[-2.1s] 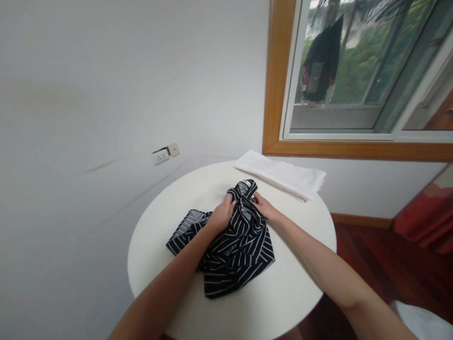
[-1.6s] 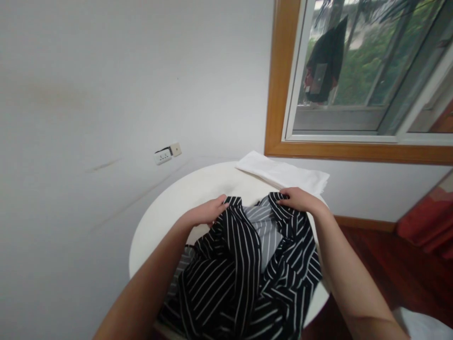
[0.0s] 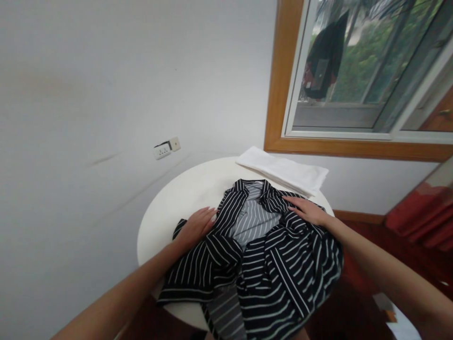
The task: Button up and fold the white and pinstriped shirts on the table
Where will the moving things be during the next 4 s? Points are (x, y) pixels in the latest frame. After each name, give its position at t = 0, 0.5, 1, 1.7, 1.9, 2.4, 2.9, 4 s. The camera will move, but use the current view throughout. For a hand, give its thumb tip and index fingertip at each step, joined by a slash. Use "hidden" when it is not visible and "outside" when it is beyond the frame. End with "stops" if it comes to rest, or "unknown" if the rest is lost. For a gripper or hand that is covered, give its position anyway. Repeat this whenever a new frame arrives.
black pinstriped shirt: (255, 255) (255, 254) (250, 256) (248, 254) (249, 254) (251, 265) stops
left hand: (213, 222)/(218, 212) (225, 208)/(224, 208) (220, 200)/(218, 196) (217, 191)/(219, 189) (230, 199)/(233, 196) (231, 216)/(231, 208) (235, 196)/(237, 199) (246, 206)/(241, 209)
right hand: (292, 209)/(283, 198) (267, 203)/(266, 197) (254, 188)/(254, 191) (257, 194)/(250, 190) (258, 197)/(252, 191) (247, 206)/(246, 198) (262, 196)/(256, 186) (270, 198)/(267, 194)

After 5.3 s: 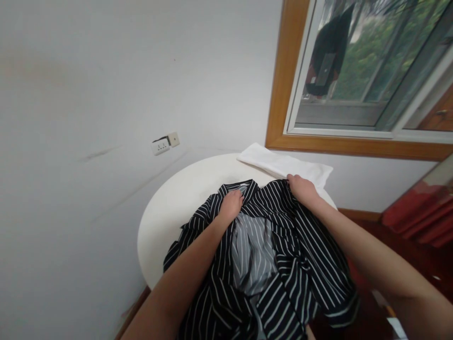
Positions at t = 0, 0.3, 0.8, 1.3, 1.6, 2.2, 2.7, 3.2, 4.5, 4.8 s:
black pinstriped shirt: (258, 260) (257, 256) (255, 260) (254, 260) (255, 257) (255, 258) (255, 256) (256, 257) (255, 251) (255, 253)
left hand: (242, 197)/(242, 199) (242, 196)/(241, 198) (230, 191)/(235, 189) (226, 197)/(231, 195) (228, 196)/(230, 195) (233, 179)/(236, 178) (238, 193)/(238, 188) (241, 194)/(239, 192) (236, 188)/(236, 187) (236, 189)/(236, 188)
right hand: (292, 181)/(290, 180) (283, 178)/(280, 178) (248, 199)/(248, 191) (247, 200)/(251, 195) (245, 198)/(240, 194) (250, 192)/(247, 190) (256, 183)/(252, 182) (248, 187)/(248, 185) (265, 199)/(256, 198) (254, 202)/(260, 198)

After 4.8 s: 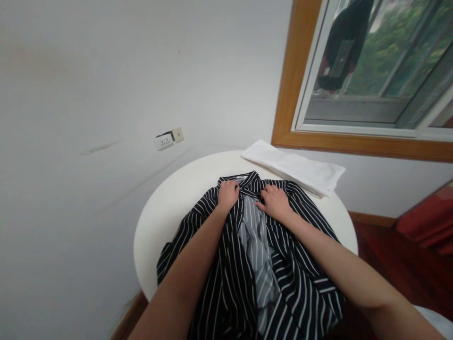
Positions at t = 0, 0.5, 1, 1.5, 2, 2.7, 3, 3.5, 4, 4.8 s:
left hand: (238, 188)/(239, 186) (239, 188)/(239, 186) (239, 187)/(239, 186) (239, 188)/(239, 186) (239, 188)/(239, 186) (233, 186)/(237, 183) (234, 199)/(238, 194) (247, 203)/(250, 191) (238, 203)/(237, 197) (235, 194)/(235, 190)
right hand: (257, 203)/(263, 198) (257, 194)/(260, 201) (264, 211)/(260, 202) (277, 205)/(275, 205) (271, 203)/(271, 206) (260, 202)/(260, 189) (263, 212)/(262, 198) (263, 206)/(265, 199) (252, 203)/(253, 197) (270, 187)/(267, 183)

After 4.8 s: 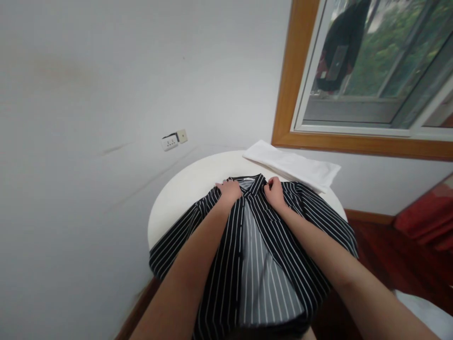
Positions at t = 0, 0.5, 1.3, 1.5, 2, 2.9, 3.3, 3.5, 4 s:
black pinstriped shirt: (253, 253) (252, 247) (251, 244) (250, 240) (251, 243) stops
left hand: (237, 191)/(238, 188) (237, 188)/(240, 188) (242, 194)/(244, 192) (241, 193)/(245, 192) (246, 189)/(246, 195) stops
right hand: (270, 185)/(267, 180) (251, 192)/(246, 188) (255, 184)/(250, 183) (253, 189)/(250, 188) (253, 190)/(249, 188) (252, 194)/(251, 194) (251, 190)/(250, 194) stops

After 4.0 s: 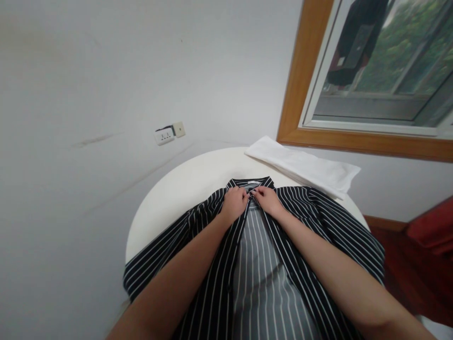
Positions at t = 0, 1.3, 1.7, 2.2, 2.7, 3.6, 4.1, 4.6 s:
right hand: (253, 191)/(254, 199) (252, 195)/(253, 195) (252, 196)/(251, 196) (255, 197)/(250, 196) (254, 199)/(252, 199) (257, 202)/(255, 201) stops

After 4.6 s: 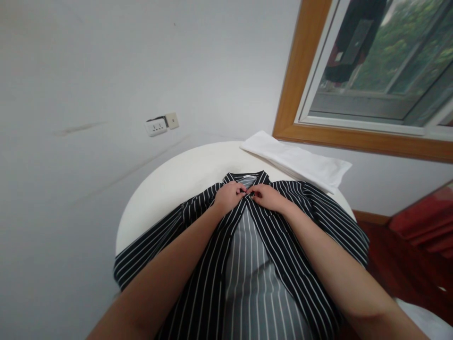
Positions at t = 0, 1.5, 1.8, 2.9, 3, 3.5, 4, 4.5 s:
left hand: (243, 194)/(246, 192) (238, 176)/(240, 175) (240, 188)/(239, 186) (239, 192)/(237, 193) (239, 192)/(237, 193) (242, 188)/(239, 192) (245, 190)/(244, 194) (243, 188)/(243, 193)
right hand: (254, 198)/(247, 195) (250, 185)/(247, 179) (250, 186)/(247, 180) (247, 194)/(248, 192) (248, 193)/(248, 193) (249, 192)/(249, 193) (252, 187)/(249, 189) (247, 189)/(247, 191)

